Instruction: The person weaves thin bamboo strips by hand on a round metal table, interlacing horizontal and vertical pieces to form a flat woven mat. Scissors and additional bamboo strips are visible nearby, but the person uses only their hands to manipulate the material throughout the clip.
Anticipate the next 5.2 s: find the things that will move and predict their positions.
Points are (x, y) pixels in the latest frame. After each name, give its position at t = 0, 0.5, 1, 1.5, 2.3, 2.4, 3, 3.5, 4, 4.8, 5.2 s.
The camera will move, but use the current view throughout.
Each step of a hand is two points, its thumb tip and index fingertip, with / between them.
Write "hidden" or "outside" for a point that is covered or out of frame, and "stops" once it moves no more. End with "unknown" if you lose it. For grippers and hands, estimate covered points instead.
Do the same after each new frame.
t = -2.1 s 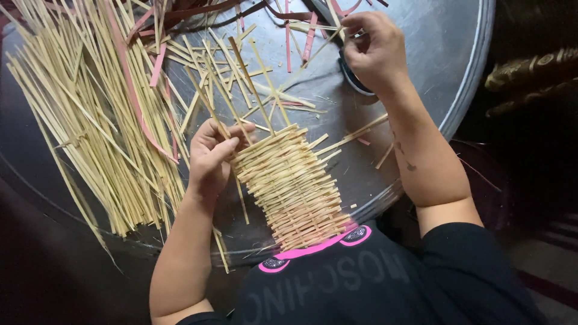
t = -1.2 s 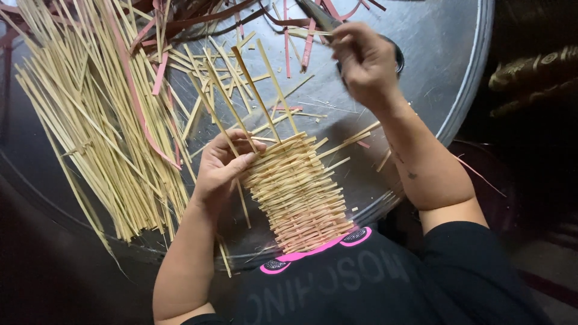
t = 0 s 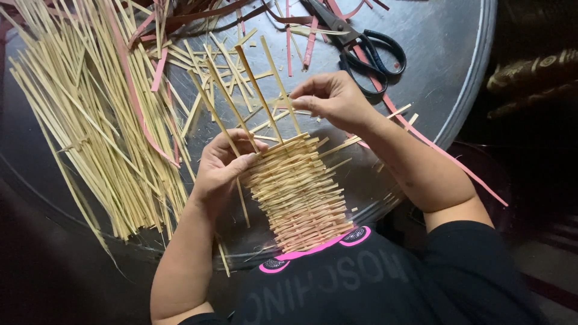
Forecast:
short bamboo strip: (273, 99) (272, 68) (259, 96) (261, 89) (266, 78) (265, 75) (260, 116) (268, 121) (266, 121) (255, 127) (261, 128)
left hand: (254, 157)/(249, 134) (256, 156)/(252, 132) (256, 156)/(252, 129) (257, 154)/(253, 125) (258, 155)/(251, 123) (259, 154)/(253, 122) (241, 148)/(258, 125) (247, 146)/(240, 115) (236, 138)/(243, 124) (214, 125)/(244, 129) (235, 140)/(245, 129)
right hand: (292, 103)/(290, 96) (296, 102)/(290, 96) (299, 105)/(292, 99) (300, 102)/(295, 94) (302, 99)/(298, 91) (302, 97)/(298, 90) (300, 114)/(297, 116) (305, 112)/(302, 115) (304, 103)/(299, 99) (289, 116)/(283, 113) (289, 112)/(286, 108)

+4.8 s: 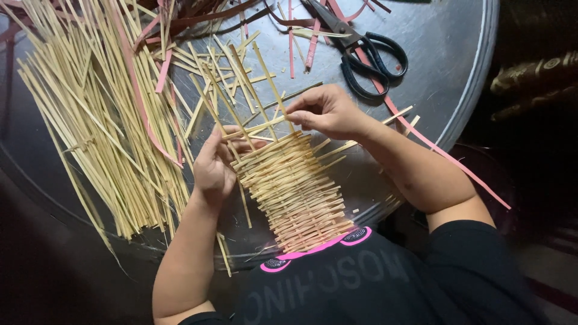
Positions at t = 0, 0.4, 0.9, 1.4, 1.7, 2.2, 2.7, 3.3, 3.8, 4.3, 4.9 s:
short bamboo strip: (256, 127) (262, 128) (268, 131) (272, 127) (274, 127) (275, 130) (275, 135) (278, 139) (278, 141) (277, 136) hidden
left hand: (216, 125)/(245, 129) (236, 140)/(246, 129) (244, 137)/(253, 136) (252, 141)/(251, 129) (247, 139)/(247, 129) (257, 147)/(259, 132) (261, 147)/(261, 139) (268, 147)/(268, 142) (266, 152)/(268, 143) (253, 138)/(248, 125) (226, 124)/(217, 113)
right hand: (290, 117)/(284, 114) (290, 112)/(287, 109) (294, 119)/(291, 118) (298, 116)/(297, 117) (293, 118)/(289, 114) (291, 132)/(291, 127) (290, 139)/(295, 130) (293, 144)/(297, 136) (294, 144)/(296, 138) (289, 116)/(288, 108) (296, 97)/(281, 85)

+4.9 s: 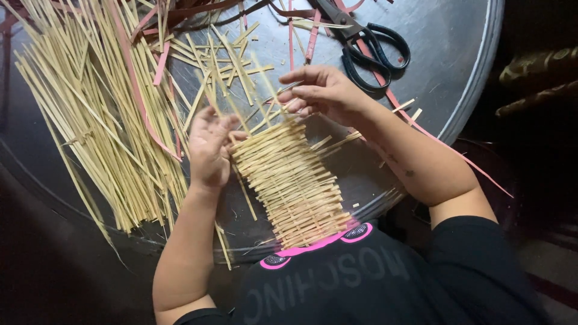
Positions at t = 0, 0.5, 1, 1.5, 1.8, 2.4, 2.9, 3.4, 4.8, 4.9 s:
short bamboo strip: (252, 71) (252, 71) (252, 71) (247, 68) (252, 64) (266, 54) (282, 41) (274, 64) (262, 90) (263, 89)
left hand: (225, 117)/(217, 107) (243, 129)/(250, 116) (260, 143)/(260, 126) (253, 151)/(254, 143) (257, 149)/(256, 142) (256, 150)/(255, 143) (258, 149)/(264, 128) (259, 149)/(265, 132) (260, 146)/(235, 100) (259, 147)/(229, 101)
right hand: (296, 90)/(281, 78) (350, 51)/(360, 48) (288, 82)/(290, 72) (240, 89)/(254, 73) (274, 52)/(281, 58) (296, 56)/(280, 55) (317, 53)/(312, 51) (310, 71)/(310, 69) (303, 82)/(295, 74) (304, 82)/(296, 75)

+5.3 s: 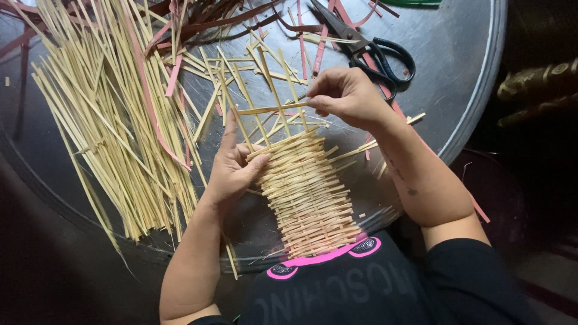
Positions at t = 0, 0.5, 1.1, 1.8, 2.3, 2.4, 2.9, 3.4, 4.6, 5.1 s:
short bamboo strip: (273, 108) (276, 117) (272, 129) (273, 134) (272, 134) (272, 134) (273, 136) (277, 142) (279, 145) (277, 139)
left hand: (267, 157)/(232, 111) (266, 158)/(247, 119) (236, 132)/(246, 131) (239, 137)/(249, 140) (240, 136)/(255, 133) (244, 136)/(263, 135) (244, 133)/(263, 139) (250, 140)/(257, 148) (259, 145)/(269, 148) (248, 141)/(268, 133)
right hand: (308, 103)/(303, 97) (310, 106)/(307, 100) (303, 115)/(298, 113) (301, 122)/(297, 119) (299, 121)/(294, 116) (298, 121)/(295, 117) (292, 120)/(288, 115) (293, 130)/(294, 131) (290, 141)/(304, 148) (291, 111)/(296, 129)

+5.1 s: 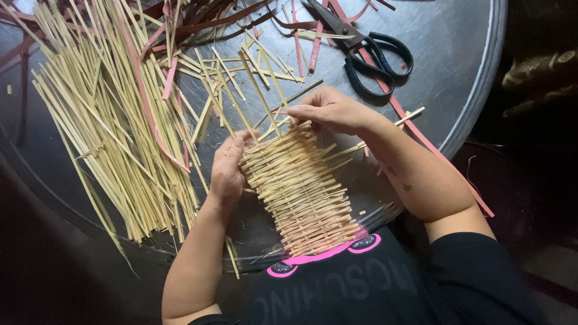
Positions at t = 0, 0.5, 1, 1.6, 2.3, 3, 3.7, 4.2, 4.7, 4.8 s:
short bamboo strip: hidden hidden hidden hidden (207, 109) (210, 103) (205, 79) (270, 113) (275, 111) (274, 110)
left hand: (244, 141)/(264, 132) (267, 145)/(261, 139) (285, 155)/(269, 136) (285, 157)/(274, 132) (329, 207)/(327, 166) (226, 124)/(219, 120) (203, 123)/(207, 125) (236, 131)/(238, 130) stops
right hand: (286, 110)/(292, 127) (293, 132)/(293, 122) (293, 150)/(296, 132) (286, 141)/(291, 125) (289, 121)/(287, 92) (291, 121)/(289, 91) (296, 86)/(298, 72) (294, 95)/(297, 87) (298, 104)/(295, 100) (300, 110)/(295, 104)

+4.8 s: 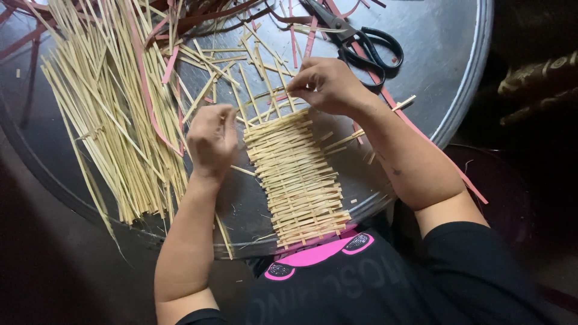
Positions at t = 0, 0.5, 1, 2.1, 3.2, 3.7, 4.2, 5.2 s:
short bamboo strip: (266, 93) (274, 55) (267, 46) (256, 54) (252, 85) (249, 100) (260, 113) (259, 120)
left hand: (231, 111)/(232, 113) (233, 112)/(230, 105) (238, 116)/(229, 98) (265, 142)/(265, 126) (263, 139)/(243, 98) (226, 118)/(255, 107) (210, 117)/(239, 101) (222, 119)/(260, 115)
right hand: (291, 95)/(287, 90) (300, 76)/(303, 69) (289, 75)/(291, 79) (286, 89)/(283, 85) (288, 94)/(283, 94) (289, 102)/(284, 102) (293, 101)/(286, 103) (291, 105)/(293, 106)

